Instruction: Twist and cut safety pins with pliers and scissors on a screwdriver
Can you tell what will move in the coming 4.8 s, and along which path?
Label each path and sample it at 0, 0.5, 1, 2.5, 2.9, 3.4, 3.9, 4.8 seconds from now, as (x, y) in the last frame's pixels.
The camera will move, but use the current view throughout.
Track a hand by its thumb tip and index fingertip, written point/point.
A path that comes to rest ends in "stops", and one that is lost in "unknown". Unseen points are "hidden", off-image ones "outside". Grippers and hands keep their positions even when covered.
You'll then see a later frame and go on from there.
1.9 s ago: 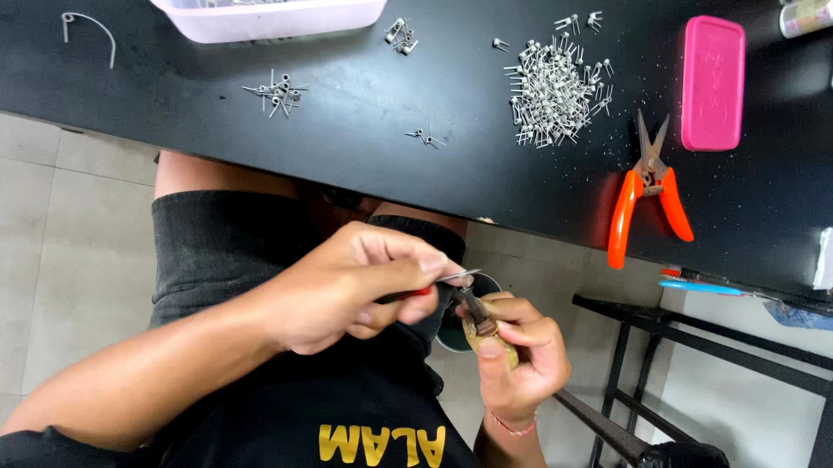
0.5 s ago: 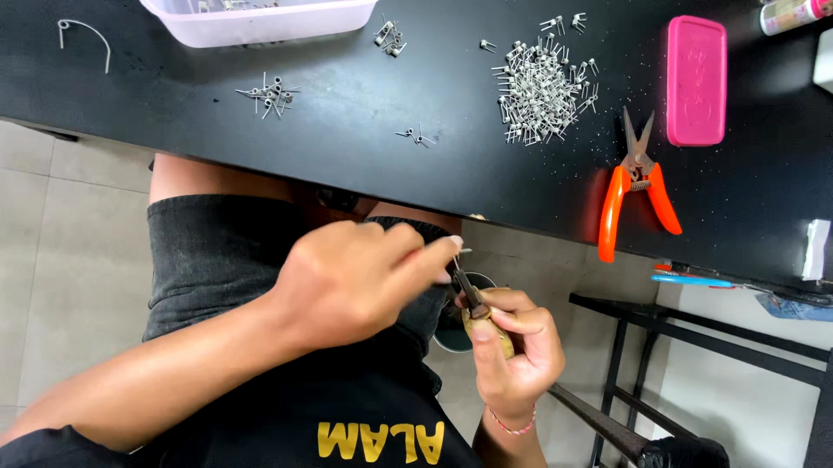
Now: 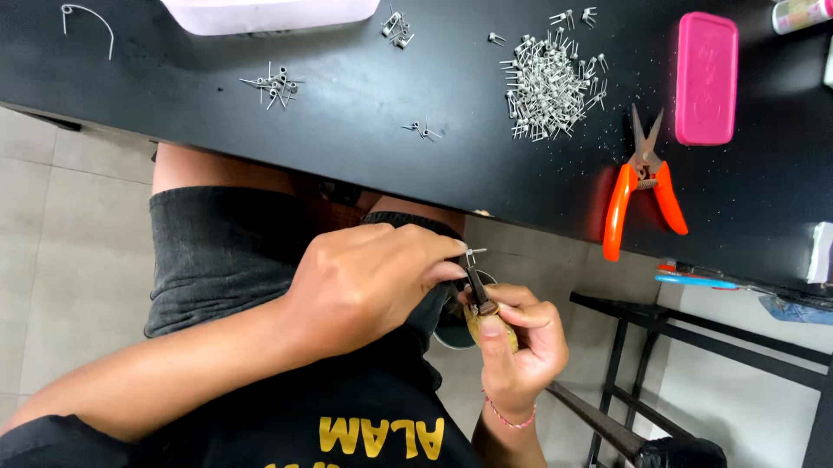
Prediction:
red and black screwdriver: (471, 251) (424, 267) (428, 259) (437, 264) (427, 293) (463, 332) (461, 326) (410, 296)
pliers with yellow wrapped handles: (487, 311) (482, 305) (487, 316) (492, 334) (497, 337) (495, 354) (487, 350) (499, 332)
small coiled wire pin: (470, 256) (465, 253) (472, 262) (474, 274) (480, 309) (465, 336) (454, 325) (477, 297)
left hand: (458, 267)/(453, 251) (442, 241)/(465, 261) (462, 269)/(472, 239) (458, 261)/(459, 261) (469, 321)/(468, 298) (453, 324)/(449, 318) (447, 307)/(448, 315) (441, 305)/(453, 276)
right hand: (489, 323)/(504, 321) (485, 317)/(500, 318) (491, 328)/(505, 326) (502, 343)/(512, 346) (521, 350)/(526, 341) (517, 383)/(515, 367) (497, 369)/(508, 363) (511, 349)/(517, 340)

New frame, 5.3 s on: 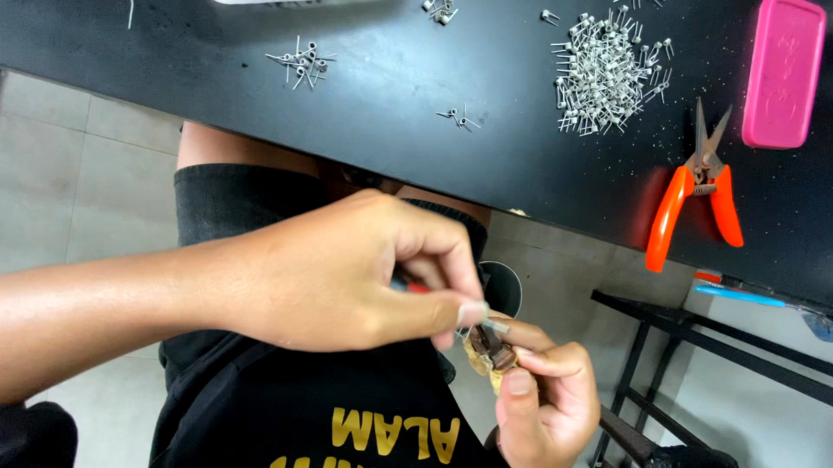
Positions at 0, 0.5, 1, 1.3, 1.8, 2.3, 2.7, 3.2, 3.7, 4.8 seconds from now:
red and black screwdriver: (414, 286) (440, 273) (452, 270) (444, 272) (455, 281) (445, 295) (430, 339) (478, 363) (479, 359) (477, 330)
pliers with yellow wrapped handles: (498, 356) (500, 351) (503, 348) (504, 349) (513, 350) (508, 365) (547, 388) outside outside (550, 412)
small coiled wire pin: (471, 325) (498, 295) (503, 291) (505, 293) (515, 298) (495, 328) (502, 347) (511, 373) (523, 405) (522, 388)
left hand: (480, 318)/(467, 329) (495, 289)/(494, 296) (505, 280)/(498, 285) (508, 278)/(496, 295) (513, 289)/(503, 295) (506, 311)/(493, 318) (459, 412)/(499, 368) (508, 438)/(504, 397) (524, 437)/(530, 410) (516, 395)/(537, 386)
right hand: (518, 379)/(523, 365) (516, 369)/(524, 363) (515, 368)/(527, 361) (515, 370)/(529, 361) (525, 372)/(541, 363) (530, 379)/(538, 366) (607, 352)/(580, 340) (502, 446)/outside (516, 426)/outside (507, 391)/(541, 382)

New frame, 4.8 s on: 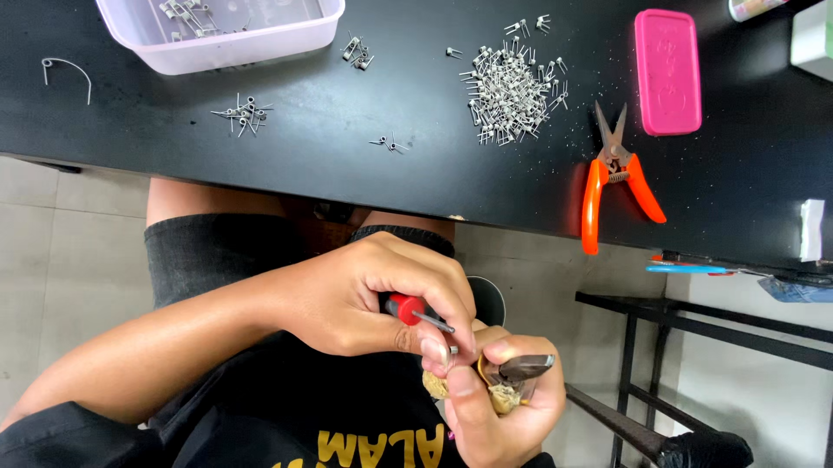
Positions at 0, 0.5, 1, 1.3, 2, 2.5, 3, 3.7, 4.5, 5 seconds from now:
red and black screwdriver: (409, 308) (404, 315) (380, 313) (364, 304) (403, 235) (478, 181) (478, 174) (479, 165) (428, 176) (375, 274)
pliers with yellow wrapped handles: (498, 382) (492, 384) (490, 348) (462, 309) (422, 307) stops
orange-handled scissors: (616, 169) (616, 169) (616, 169) (616, 169) (612, 162) (533, 237) (504, 241) (515, 235) (627, 166) (630, 167)
small coiled wire pin: (452, 351) (448, 346) (444, 342) (440, 311) (475, 242) (547, 176) (546, 164) (547, 158) (476, 163) (442, 166)
left hand: (442, 354)/(469, 350) (435, 353)/(451, 353) (428, 346)/(449, 333) (430, 307)/(435, 304) (466, 238)/(467, 235) (527, 166)/(539, 172) (520, 156)/(533, 167) (534, 149)/(539, 154) (416, 172)/(430, 181) (417, 274)/(442, 269)
right hand: (460, 370)/(491, 359) (427, 371)/(473, 360) (448, 339)/(490, 315) (407, 301)/(406, 298) (581, 179)/(645, 148) (555, 269)/(576, 200) (523, 275)/(540, 218) (543, 260)/(553, 200) (616, 172)/(664, 125) (475, 194)/(461, 177)

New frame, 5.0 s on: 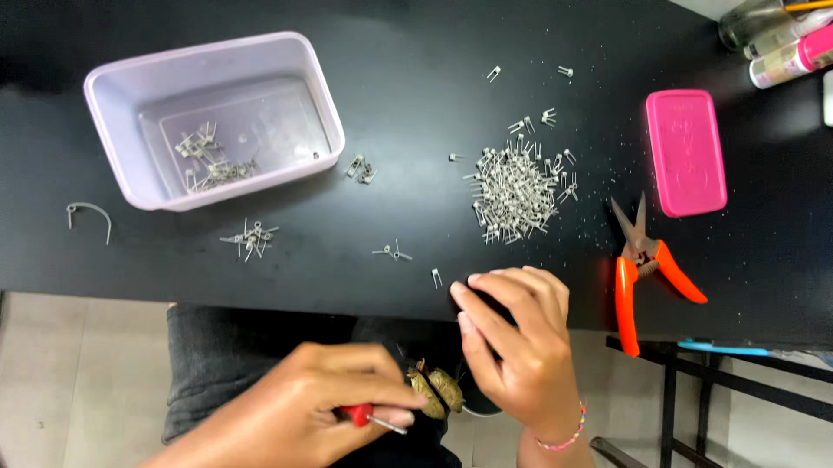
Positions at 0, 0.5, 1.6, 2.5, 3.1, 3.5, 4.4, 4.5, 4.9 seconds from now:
red and black screwdriver: (359, 413) (377, 398) (312, 388) (356, 423) (365, 445) (368, 423) (436, 374) (436, 370) (425, 363)
pliers with yellow wrapped handles: (431, 386) (431, 386) (431, 386) (431, 386) (431, 386) (431, 386) (458, 426) (473, 424) (465, 421)
small coiled wire pin: (385, 250) (385, 250) (445, 269) (439, 376) (462, 420) (444, 408) (441, 365) (442, 363) (439, 349)
left hand: (404, 410)/(430, 406) (417, 405)/(434, 402) (364, 372)/(374, 360) (395, 397)/(410, 406) (400, 446)/(414, 436) (421, 431)/(418, 420) (425, 375)/(434, 384) (427, 365)/(431, 385) (412, 366)/(419, 370)
right hand: (469, 310)/(453, 292) (459, 311)/(442, 296) (442, 275)/(442, 265) (435, 400)/(428, 380) (469, 423)/(457, 413) (459, 421)/(446, 401) (479, 452)/(473, 395) (494, 444)/(494, 402) (473, 434)/(485, 423)

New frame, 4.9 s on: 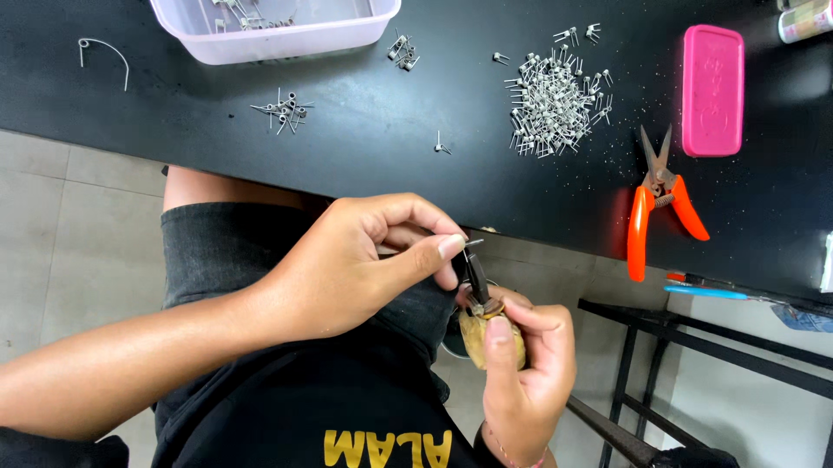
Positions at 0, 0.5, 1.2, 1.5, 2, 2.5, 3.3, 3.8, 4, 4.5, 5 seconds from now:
red and black screwdriver: (469, 243) (408, 250) (458, 254) (458, 252) (462, 254) (460, 252) (462, 253) (469, 242) (471, 243) (424, 252) (461, 251)
left hand: (457, 242)/(460, 253) (451, 249)/(459, 212) (443, 258)/(448, 267) (441, 260)/(458, 257) (442, 261)/(461, 258) (440, 253)/(460, 258) (445, 256)/(461, 260) (452, 235)/(457, 230) (456, 240)/(459, 231) (460, 258)/(469, 230) (441, 249)/(453, 242)
right hand: (498, 324)/(507, 318) (486, 326)/(498, 322) (493, 334)/(503, 322) (488, 338)/(497, 332) (482, 333)/(495, 326) (492, 333)/(499, 325) (485, 336)/(498, 329) (484, 334)/(501, 342) stops

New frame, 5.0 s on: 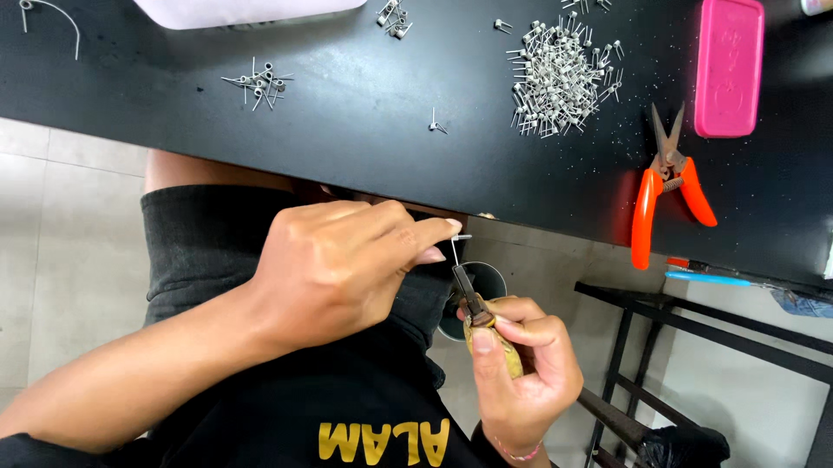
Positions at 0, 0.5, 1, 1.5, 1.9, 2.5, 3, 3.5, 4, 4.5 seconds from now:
red and black screwdriver: (458, 238) (442, 274) (425, 280) (471, 261) (459, 255) (415, 265) (403, 261) (460, 250) (469, 253) (403, 260)
small coiled wire pin: (454, 242) (470, 269) (466, 264) (468, 262) (456, 260) (466, 260) (462, 254) (456, 253) (463, 257) (460, 260)
left hand: (436, 235)/(449, 228) (458, 284)/(454, 253) (437, 257)/(466, 274) (457, 278)/(454, 250) (429, 257)/(454, 251) (434, 265)/(461, 242) (443, 262)/(442, 222) (430, 255)/(453, 245) (457, 262)/(455, 244) (451, 256)/(458, 228)
right hand: (482, 331)/(500, 338) (493, 339)/(510, 337) (487, 330)/(502, 327) (491, 333)/(508, 330) (479, 326)/(501, 329) (488, 330)/(505, 328) (485, 322)/(500, 320) (477, 323)/(495, 323) (485, 326)/(500, 328) (482, 332)/(500, 334)

